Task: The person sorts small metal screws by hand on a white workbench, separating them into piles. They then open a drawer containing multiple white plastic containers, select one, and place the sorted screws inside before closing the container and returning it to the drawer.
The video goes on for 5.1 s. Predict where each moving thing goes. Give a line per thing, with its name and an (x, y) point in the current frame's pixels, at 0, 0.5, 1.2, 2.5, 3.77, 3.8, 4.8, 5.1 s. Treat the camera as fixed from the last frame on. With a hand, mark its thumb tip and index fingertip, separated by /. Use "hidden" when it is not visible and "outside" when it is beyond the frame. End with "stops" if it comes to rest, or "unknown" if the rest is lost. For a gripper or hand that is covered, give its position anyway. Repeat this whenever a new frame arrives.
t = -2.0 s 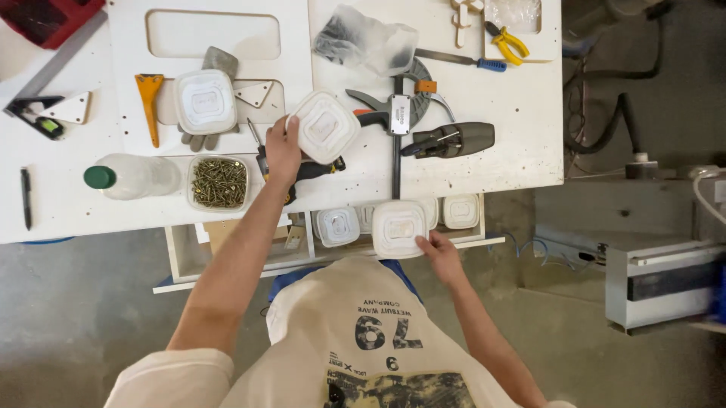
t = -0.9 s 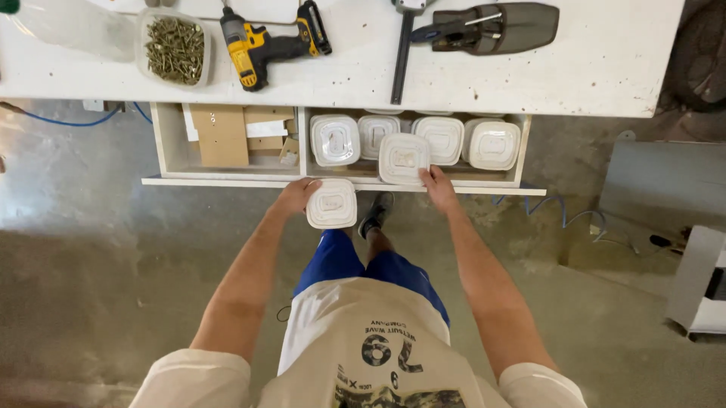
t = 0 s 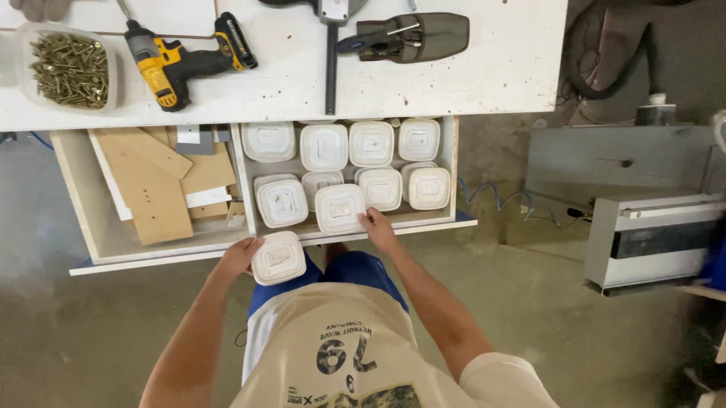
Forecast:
small translucent plastic container of screws: (278, 258) (293, 240) (283, 237) (300, 240) (250, 213) (249, 210) (305, 93) (303, 91)
white square container lid: (278, 257) (291, 239) (281, 238) (298, 240) (252, 210) (252, 207) (307, 99) (304, 100)
white lidded plastic container: (340, 209) (336, 149) (326, 136) (326, 136) (326, 136) (326, 136) hidden hidden
white lidded plastic container: (419, 139) (419, 139) (422, 142) (392, 164) (325, 154) (325, 154) hidden hidden
white wooden drawer: (267, 187) (267, 187) (267, 187) (267, 187) (279, 168) (277, 166) (261, 125) hidden
left hand: (263, 237)/(260, 243) (273, 220)/(273, 224) (257, 216)/(263, 218) (278, 221)/(280, 224) (211, 199)/(220, 202) (210, 196)/(218, 198) (276, 111)/(268, 104) (293, 121)/(264, 81)
right hand: (359, 214)/(364, 220) (350, 161)/(352, 165) (444, 140)/(445, 147) (413, 170)/(414, 165) (361, 224)/(366, 205) (361, 222)/(367, 201) (364, 132)/(371, 136) (316, 76)/(328, 58)

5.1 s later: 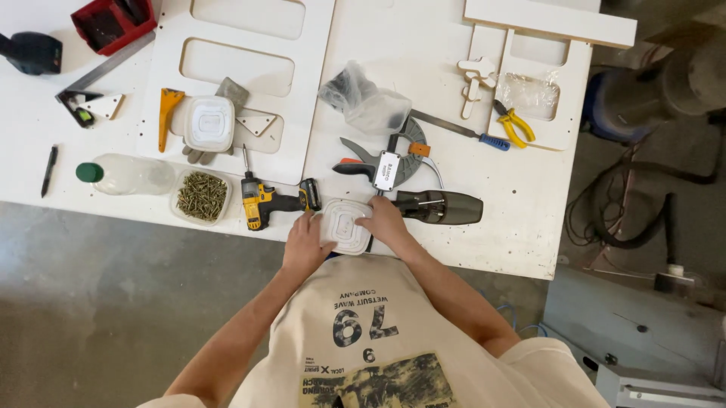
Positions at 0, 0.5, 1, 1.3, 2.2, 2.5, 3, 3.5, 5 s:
small translucent plastic container of screws: (345, 227) (349, 225) (343, 226) (346, 224) (350, 193) (353, 194) (350, 194) (346, 191) (342, 188)
white square container lid: (345, 226) (348, 224) (343, 225) (346, 223) (464, 211) (458, 213) (467, 208) (452, 214) (452, 214)
small clear plastic bag: hidden hidden hidden hidden (347, 188) (351, 188) (339, 185) (333, 180) (327, 183)
left hand: (332, 244)/(318, 215) (341, 256)/(341, 196) (358, 198)/(351, 194) (359, 199)/(362, 196) (336, 182)/(335, 176) (339, 193)/(343, 184) (326, 194)/(324, 185) (317, 190)/(313, 180) (328, 195)/(347, 186)
right hand: (356, 221)/(368, 207) (351, 215)/(366, 199) (352, 218)/(366, 210) (358, 211)/(368, 208) (488, 203)/(499, 196) (475, 205)/(484, 200) (425, 196)/(430, 187) (343, 206)/(339, 188) (356, 195)/(357, 187)

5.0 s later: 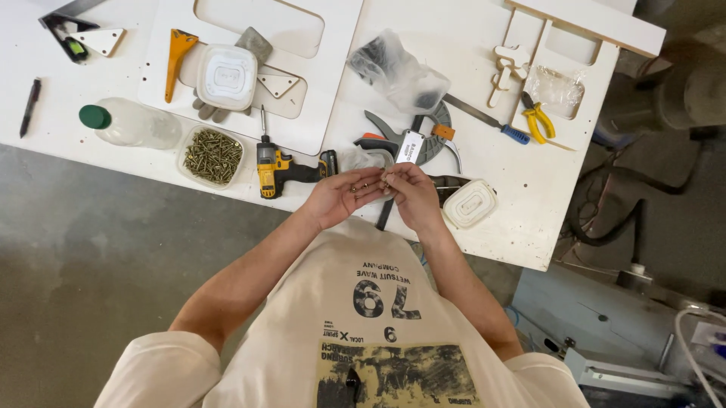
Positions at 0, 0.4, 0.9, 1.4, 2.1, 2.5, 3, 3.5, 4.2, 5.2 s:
handful of small brass screws: (372, 186) (367, 188) (360, 194) (358, 198) (360, 197) (354, 199) (358, 196) (359, 196) (354, 204) (356, 205)
left hand: (360, 175)/(379, 167) (353, 173)/(371, 165) (348, 170)/(373, 168) (335, 166)/(383, 176) (335, 165)/(383, 174) (337, 167)/(385, 177) (333, 164)/(383, 173) (331, 164)/(381, 173) (339, 168)/(383, 180) (344, 165)/(395, 177)
right hand: (388, 177)/(389, 169) (363, 189)/(367, 178) (357, 195)/(361, 186) (362, 203)/(357, 199) (365, 203)/(366, 196) (359, 206)/(354, 201) (366, 210)/(367, 205) (369, 198)/(375, 194) (366, 205)/(370, 199) (363, 204)/(370, 201)

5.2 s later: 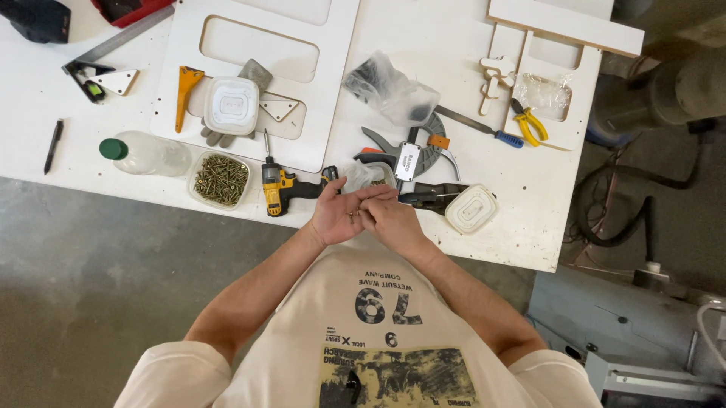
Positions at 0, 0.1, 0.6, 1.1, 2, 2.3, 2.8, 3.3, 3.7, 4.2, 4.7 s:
left hand: (340, 176)/(390, 184) (337, 177)/(384, 184) (338, 178)/(382, 186) (337, 177)/(382, 185) (338, 178)/(389, 189) (337, 181)/(381, 188) (331, 179)/(374, 189) (334, 179)/(374, 187) (335, 179)/(373, 192) (333, 181)/(376, 188) (341, 180)/(382, 184)
right hand: (361, 213)/(367, 209) (367, 208)/(376, 209) (374, 208)/(377, 206) (359, 209)/(355, 204) (360, 214)/(359, 208) (403, 185)/(396, 185) (388, 198)/(377, 189) (361, 208)/(355, 194) (367, 208)/(359, 193) (373, 202)/(372, 197) (357, 209)/(368, 210)

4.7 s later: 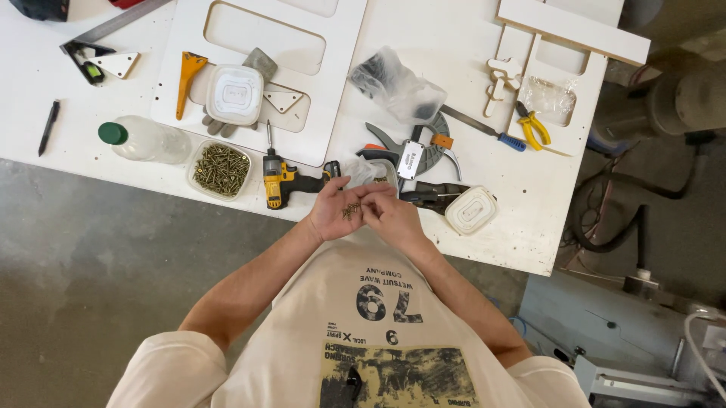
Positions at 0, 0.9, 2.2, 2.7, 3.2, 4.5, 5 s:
left hand: (345, 175)/(386, 181) (347, 178)/(379, 182) (364, 184)/(375, 183) (362, 189)/(367, 193) (363, 192)/(369, 194) (366, 193)/(384, 181) (364, 185)/(379, 184)
right hand: (360, 205)/(371, 206) (376, 206)/(365, 188) (394, 198)/(386, 180) (374, 195)/(363, 189) (378, 196)/(369, 195) (420, 188)/(403, 175) (406, 196)/(374, 176)

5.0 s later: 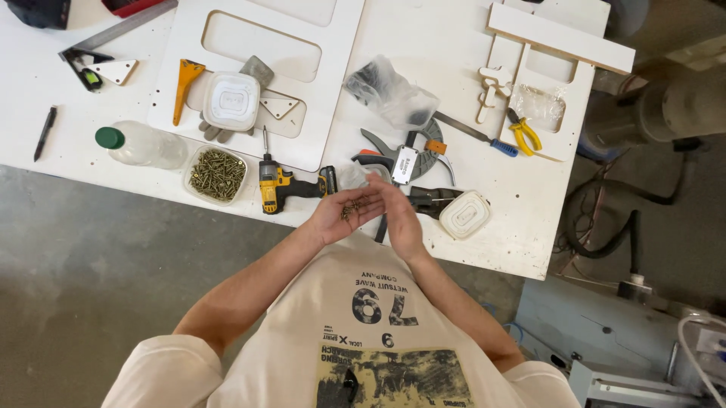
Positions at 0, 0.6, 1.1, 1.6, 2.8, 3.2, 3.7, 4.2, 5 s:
handful of small brass screws: (351, 209) (329, 213) (330, 215) (333, 211) (347, 206) (347, 209) (350, 208) (352, 206) (323, 203)
left hand: (361, 191)/(375, 190) (338, 193)/(334, 207) (341, 195)/(339, 210) (344, 192)/(343, 206) (352, 186)/(369, 193) (355, 187)/(371, 195) (357, 187)/(373, 194) (360, 186)/(373, 195) (323, 183)/(339, 189)
right hand: (402, 200)/(371, 182) (357, 207)/(360, 193) (365, 202)/(361, 194) (371, 198)/(367, 190) (371, 205)/(362, 191) (365, 205)/(357, 195) (366, 210)/(360, 196) (367, 209)/(360, 195) (363, 207)/(364, 200)

